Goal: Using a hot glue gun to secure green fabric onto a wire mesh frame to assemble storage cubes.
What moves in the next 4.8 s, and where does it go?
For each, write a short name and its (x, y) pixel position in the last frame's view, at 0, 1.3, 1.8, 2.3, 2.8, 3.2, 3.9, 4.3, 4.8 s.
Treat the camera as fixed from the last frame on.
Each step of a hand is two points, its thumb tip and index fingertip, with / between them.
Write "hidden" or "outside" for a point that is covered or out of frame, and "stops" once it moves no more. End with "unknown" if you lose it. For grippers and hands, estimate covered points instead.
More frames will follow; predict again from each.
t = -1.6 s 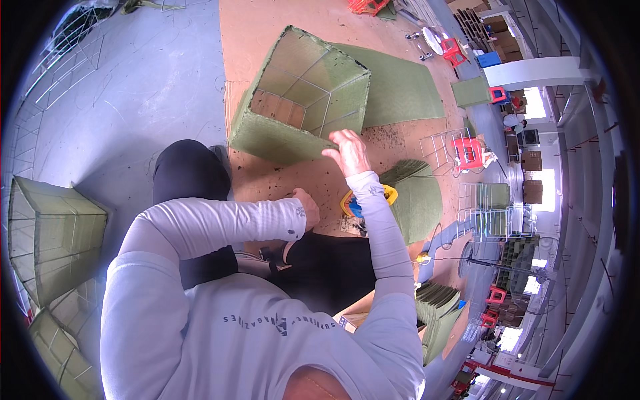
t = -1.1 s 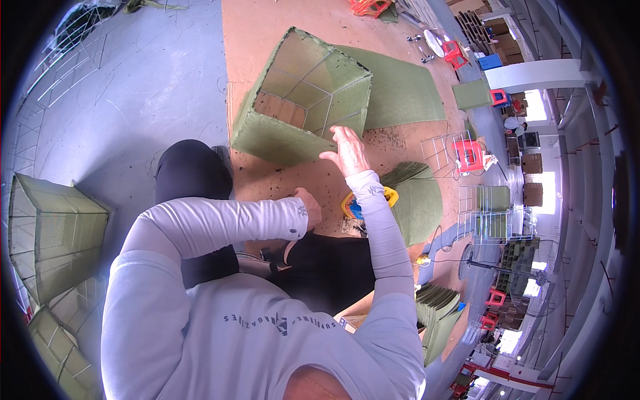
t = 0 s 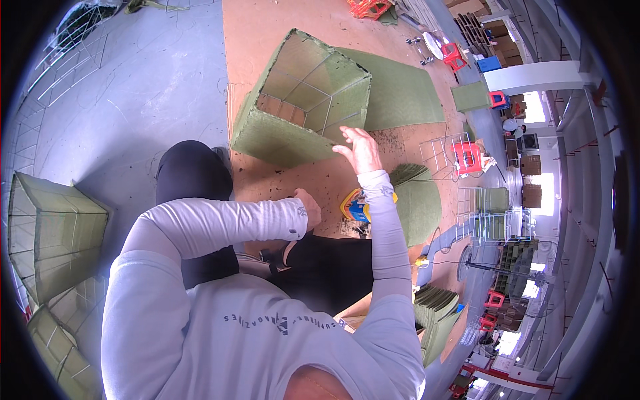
green fabric-covered wire cube: (302, 100) (298, 98) (304, 102) (304, 101) (297, 97) (300, 98) (298, 98) (298, 98) (328, 114)
left hand: (302, 226)/(305, 218) (304, 227)/(306, 220) (314, 229)/(315, 221) (313, 229)/(314, 221) (308, 222)/(305, 218) (307, 222)/(308, 216) (309, 220)/(305, 216) (309, 221)/(304, 218) (265, 169)/(260, 168)
right hand: (334, 147)/(340, 133) (344, 127)/(349, 122) (365, 108)/(373, 115) (363, 106)/(373, 118) (333, 146)/(336, 140) (329, 147)/(334, 143) (306, 136)/(311, 131) (302, 134)/(305, 131) (375, 159)/(382, 159)

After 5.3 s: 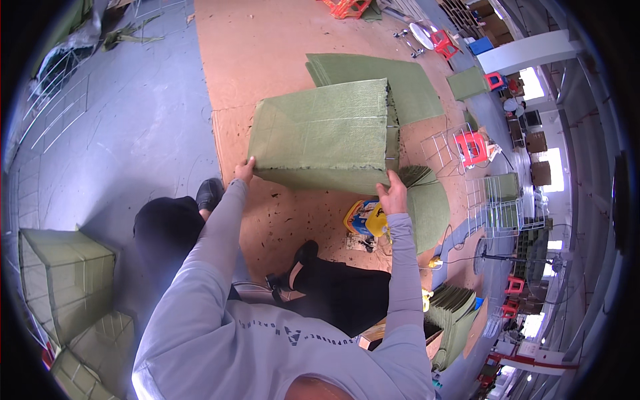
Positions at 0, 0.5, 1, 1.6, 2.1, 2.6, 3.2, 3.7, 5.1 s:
green fabric-covered wire cube: (324, 137) (301, 138) (309, 141) (290, 148) (293, 148) (317, 162) (322, 164) (321, 162) (319, 156)
left hand: (252, 156)/(250, 160) (258, 64)/(253, 68) (322, 208)/(312, 199) (271, 154)/(270, 148) (267, 185)/(263, 178) (303, 207)/(299, 201) (301, 207)/(299, 202) (297, 207)/(299, 204) (260, 95)/(260, 93)
right hand: (379, 184)/(385, 171) (382, 169)/(371, 174) (358, 175)/(353, 173) (332, 158)/(351, 151) (334, 165)/(341, 176) (363, 178)/(369, 190) (346, 232)/(349, 229) (341, 224)/(351, 218) (371, 183)/(374, 189)

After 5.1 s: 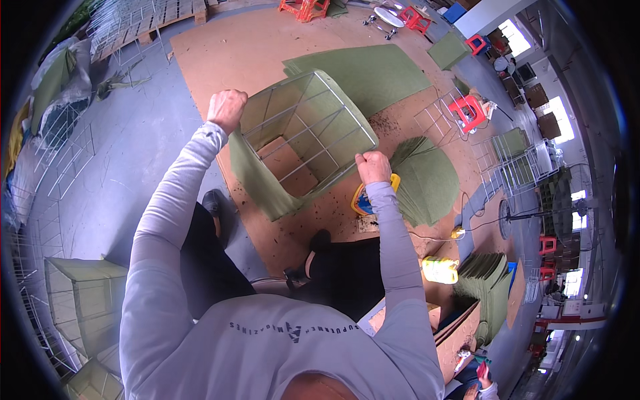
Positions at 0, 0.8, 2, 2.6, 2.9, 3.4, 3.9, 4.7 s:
green fabric-covered wire cube: (300, 142) (288, 144) (284, 142) (291, 140) (285, 142) (291, 138) (296, 139) (285, 139)
left hand: (237, 103)/(237, 102) (236, 108)/(226, 121) (237, 109)/(230, 109) (247, 94)/(246, 93) (238, 104)/(237, 101) (246, 94)/(244, 93) (246, 100)/(249, 98) (305, 191)/(306, 186)
right hand: (357, 156)/(363, 162) (354, 141)/(360, 149) (337, 160)/(345, 162) (340, 161)/(348, 168) (334, 160)/(342, 162) (338, 157)/(345, 162) (333, 166)/(340, 171) (327, 151)/(337, 154)

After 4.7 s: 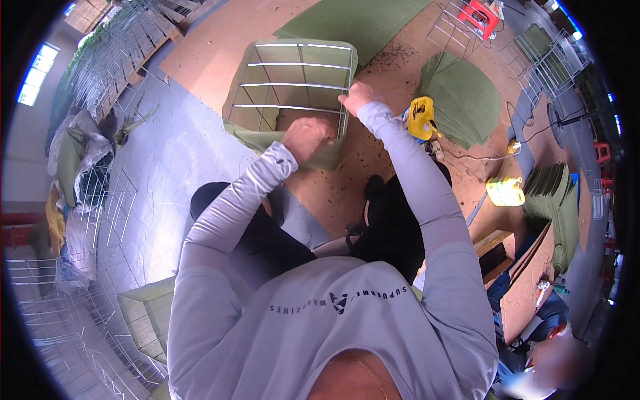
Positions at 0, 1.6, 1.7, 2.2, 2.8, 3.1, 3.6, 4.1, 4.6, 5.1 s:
green fabric-covered wire cube: (291, 100) (285, 97) (287, 95) (302, 94) (319, 99) (314, 96) (302, 101) (306, 98) (298, 102) (287, 94)
orange hot glue gun: hidden hidden hidden hidden (394, 233) (413, 238) (455, 208) (524, 82) (388, 67) (362, 116)
left hand: (329, 141)/(329, 136) (325, 165)/(322, 154) (325, 162)/(321, 157) (322, 158)/(318, 157) (326, 153)/(322, 153) (316, 153)/(308, 154) (323, 150)/(314, 150) (333, 137)/(324, 138) (305, 146)/(307, 142) (263, 143)/(265, 140)
right hand: (339, 95)/(352, 95) (329, 143)/(330, 142) (326, 145)/(327, 144) (446, 130)/(446, 130) (394, 244)/(398, 253) (399, 243)/(401, 245) (442, 211)/(449, 206) (520, 77)/(513, 60) (374, 75)/(364, 62) (358, 124)/(351, 128)

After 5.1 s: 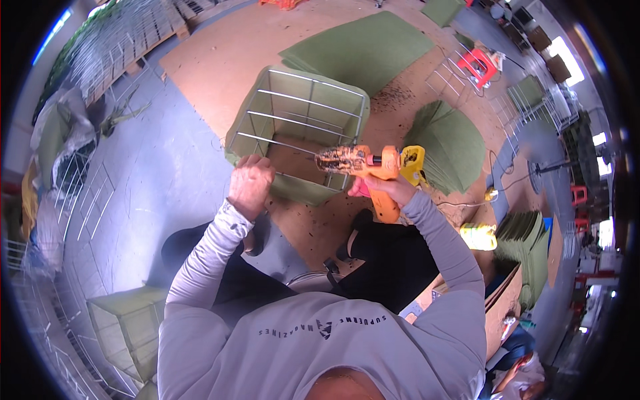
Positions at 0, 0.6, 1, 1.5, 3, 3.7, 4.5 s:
orange hot glue gun: (370, 170) (347, 170) (348, 167) (344, 167) (317, 158) (352, 167) (359, 171)
left hand: (266, 179)/(268, 175) (249, 180)/(255, 176) (248, 183)/(254, 179) (245, 184)/(253, 178) (233, 184)/(246, 171) (253, 188)/(259, 182) (274, 196)/(276, 191)
right hand: (366, 178)/(357, 179) (342, 177)/(336, 171) (343, 174)/(342, 180) (338, 175)/(338, 179) (310, 167)/(316, 171) (345, 179)/(349, 186) (353, 182)/(358, 189)

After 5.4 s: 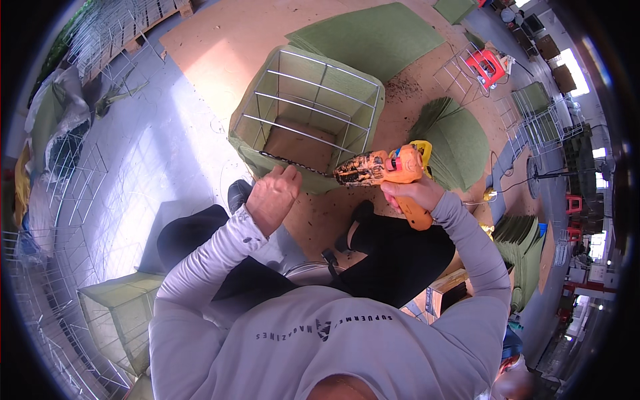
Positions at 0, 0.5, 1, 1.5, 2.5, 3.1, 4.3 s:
orange hot glue gun: (390, 173) (401, 174) (399, 175) (407, 173) (409, 172) (410, 168) (416, 158)
left hand: (288, 190)/(292, 179) (292, 191)/(296, 182) (292, 192)/(297, 182) (292, 192)/(299, 181) (312, 202)/(323, 179) (318, 212)/(327, 188) (320, 211)/(326, 192)
right hand: (383, 188)/(389, 193) (395, 189)/(399, 195) (392, 190)/(392, 190) (400, 188)/(403, 191) (402, 187)/(407, 188) (403, 189)/(410, 178) (409, 170)/(412, 164)

